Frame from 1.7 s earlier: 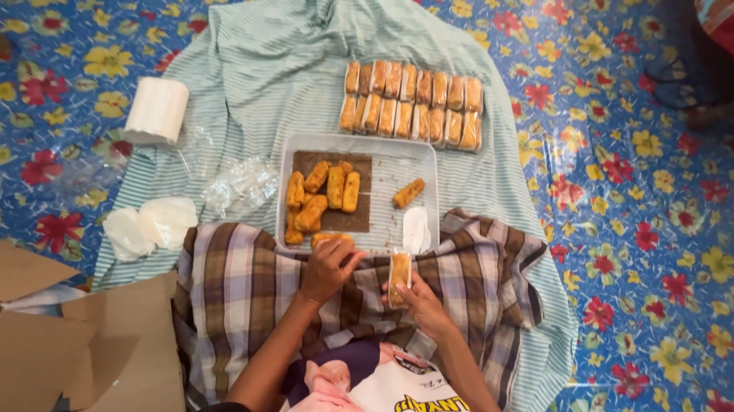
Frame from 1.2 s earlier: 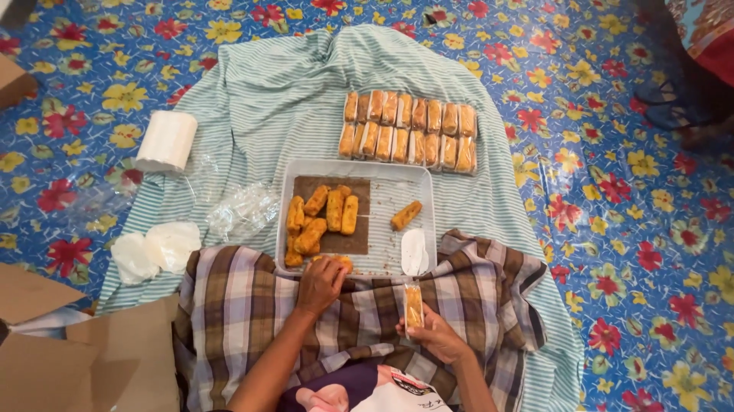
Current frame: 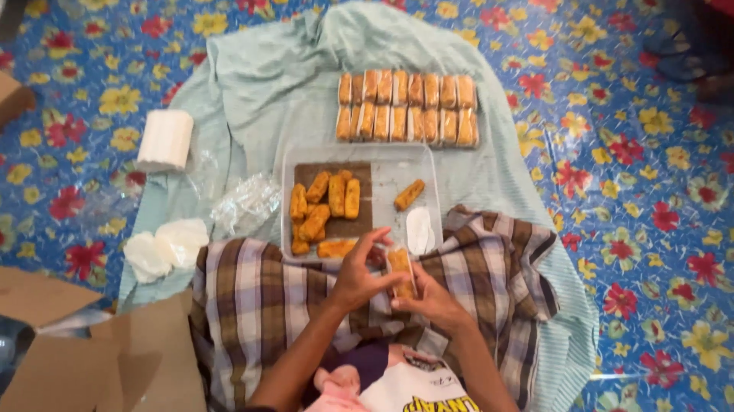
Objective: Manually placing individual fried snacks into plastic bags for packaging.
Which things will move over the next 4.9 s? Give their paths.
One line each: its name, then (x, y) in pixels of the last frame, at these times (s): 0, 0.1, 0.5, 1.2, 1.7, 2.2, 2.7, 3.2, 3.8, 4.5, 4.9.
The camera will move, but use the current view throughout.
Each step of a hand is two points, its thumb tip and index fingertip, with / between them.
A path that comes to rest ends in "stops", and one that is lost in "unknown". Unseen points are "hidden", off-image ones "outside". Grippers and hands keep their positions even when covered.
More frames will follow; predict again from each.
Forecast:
fried snack in clear wrapper: (400, 274) (401, 275) (398, 282) (401, 282) (404, 279) (399, 285) (395, 291) (402, 295) (403, 299) (398, 292) (397, 287)
left hand: (408, 279)/(389, 229) (409, 274)/(396, 235) (382, 244)/(381, 232) (380, 262)/(383, 259) (388, 263)/(387, 252) (376, 255)/(376, 258) (370, 255)/(375, 263) (373, 258)/(380, 252) (388, 279)/(398, 267) (373, 251)/(378, 250) (385, 259)/(382, 261)
right hand: (391, 305)/(392, 261) (389, 309)/(391, 262) (389, 313)/(389, 267) (393, 318)/(389, 274) (397, 311)/(394, 270) (394, 315)/(391, 277) (391, 321)/(385, 278) (400, 332)/(388, 291) (404, 341)/(384, 298) (391, 323)/(383, 285) (393, 319)/(391, 285)

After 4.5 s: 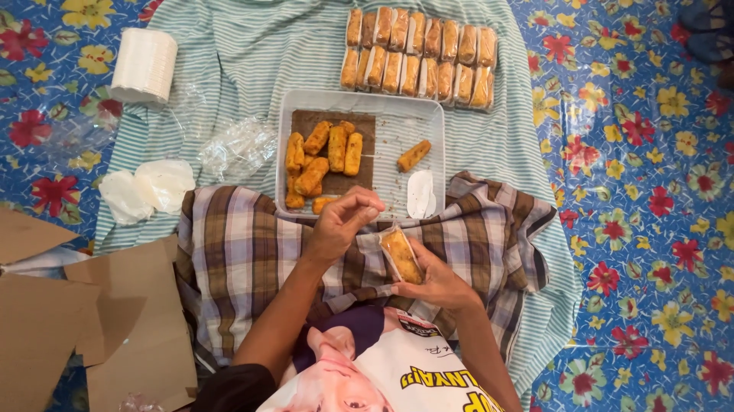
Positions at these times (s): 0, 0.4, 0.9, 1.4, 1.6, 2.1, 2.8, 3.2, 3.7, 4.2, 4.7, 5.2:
left hand: (379, 211)/(384, 210) (390, 220)/(387, 222) (387, 217)/(386, 222) (383, 225)/(390, 219) (383, 224)/(387, 224) (390, 231)/(388, 226) (390, 212)/(384, 192) (384, 209)/(374, 178) (377, 204)/(367, 194) (402, 233)/(379, 180) (393, 225)/(376, 176) (387, 213)/(381, 180)
right hand: (391, 286)/(386, 247) (391, 282)/(391, 247) (392, 279)/(393, 241) (390, 282)/(390, 241) (389, 286)/(389, 245) (391, 284)/(392, 244) (388, 281)/(393, 243) (383, 277)/(389, 239) (386, 283)/(393, 240) stops

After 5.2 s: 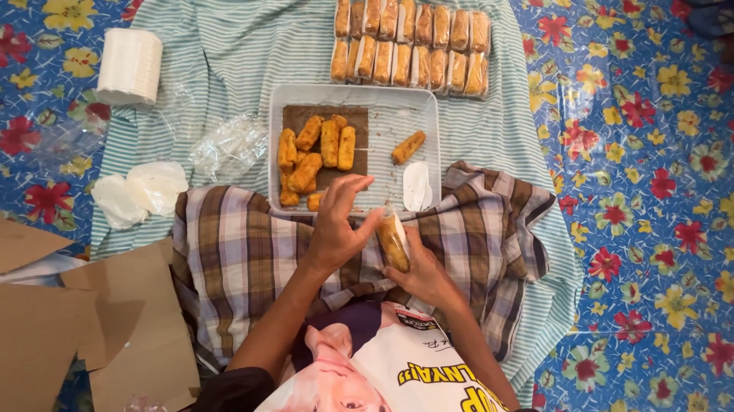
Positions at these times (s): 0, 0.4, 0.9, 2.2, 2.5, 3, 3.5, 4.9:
left hand: (381, 210)/(373, 177) (382, 207)/(376, 179) (386, 222)/(379, 223) (379, 218)/(377, 218) (380, 222)/(374, 200) (373, 217)/(373, 221) (379, 224)/(381, 221) (379, 227)/(378, 210)

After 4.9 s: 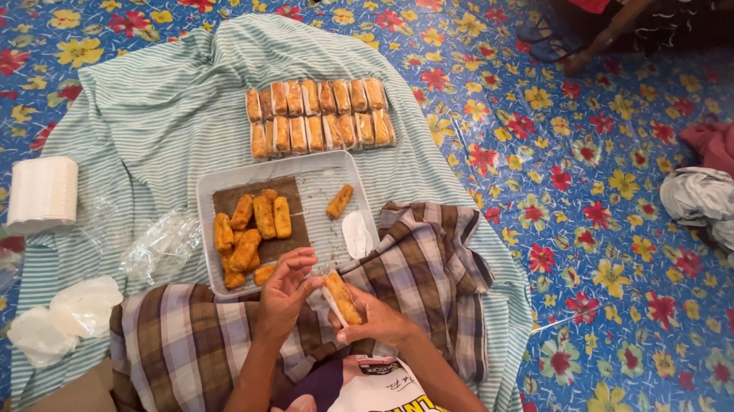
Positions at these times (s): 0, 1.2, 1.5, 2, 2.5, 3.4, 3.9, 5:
fried snack in clear wrapper: (341, 299) (340, 295) (346, 277) (361, 264) (353, 266) (332, 272) (269, 167) (260, 103)
left hand: (319, 280)/(315, 265) (319, 274)/(317, 271) (297, 264)/(298, 264) (358, 300)/(350, 293) (354, 295)/(347, 281) (334, 292)/(331, 279) (272, 180)/(266, 177) (262, 111)/(252, 109)
right hand: (338, 336)/(322, 284) (337, 341)/(331, 291) (339, 299)/(339, 275) (368, 260)/(357, 255) (357, 272)/(349, 259) (389, 243)/(390, 232) (381, 240)/(382, 228) (381, 236)/(383, 227)

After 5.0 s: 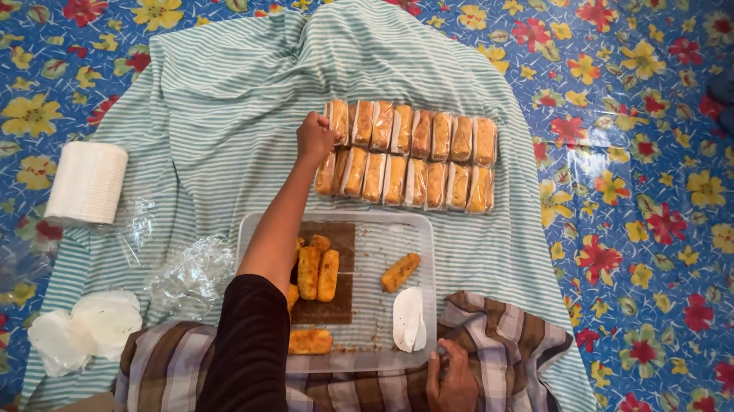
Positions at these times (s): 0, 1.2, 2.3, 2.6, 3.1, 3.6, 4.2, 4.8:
left hand: (337, 132)/(326, 129) (305, 328)/(311, 307) (340, 341)/(314, 303) (325, 370)/(377, 340) (382, 411)/(379, 361) (311, 401)/(365, 371) (340, 374)/(330, 350) (183, 322)/(167, 315)
right hand: (436, 353)/(442, 341) (433, 357)/(442, 344) outside/(367, 365) outside/(329, 366) outside/(361, 396) (349, 407)/(378, 355) outside/(361, 392) (458, 409)/(426, 381)

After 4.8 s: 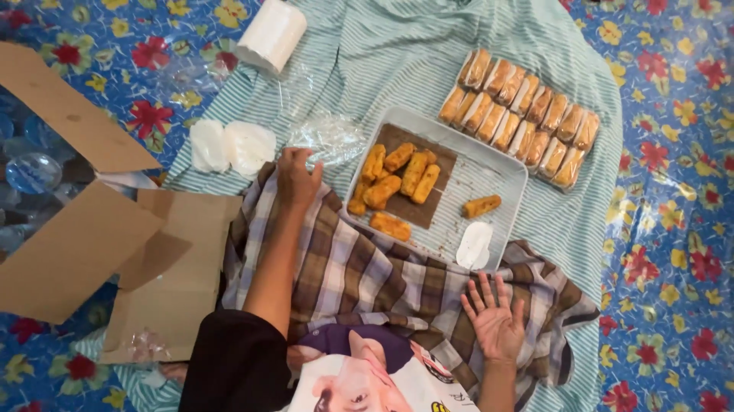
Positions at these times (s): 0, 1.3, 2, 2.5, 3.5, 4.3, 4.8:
empty clear plastic bag: hidden (321, 135) (294, 119) (442, 229) (487, 293) (493, 304) (490, 288)
empty clear plastic bag: hidden hidden hidden hidden (404, 251) (321, 133) (325, 145)
left hand: (319, 163)/(311, 151) (313, 159)/(315, 149) (300, 153)/(300, 153) (399, 233)/(397, 237) (400, 267)/(410, 238) (300, 157)/(300, 159) (396, 227)/(405, 218)
right hand: (522, 298)/(497, 275) (514, 298)/(494, 276) (513, 298)/(493, 276) (494, 283)/(470, 256) (524, 316)/(524, 315) (509, 318)/(511, 317) (513, 301)/(513, 297)

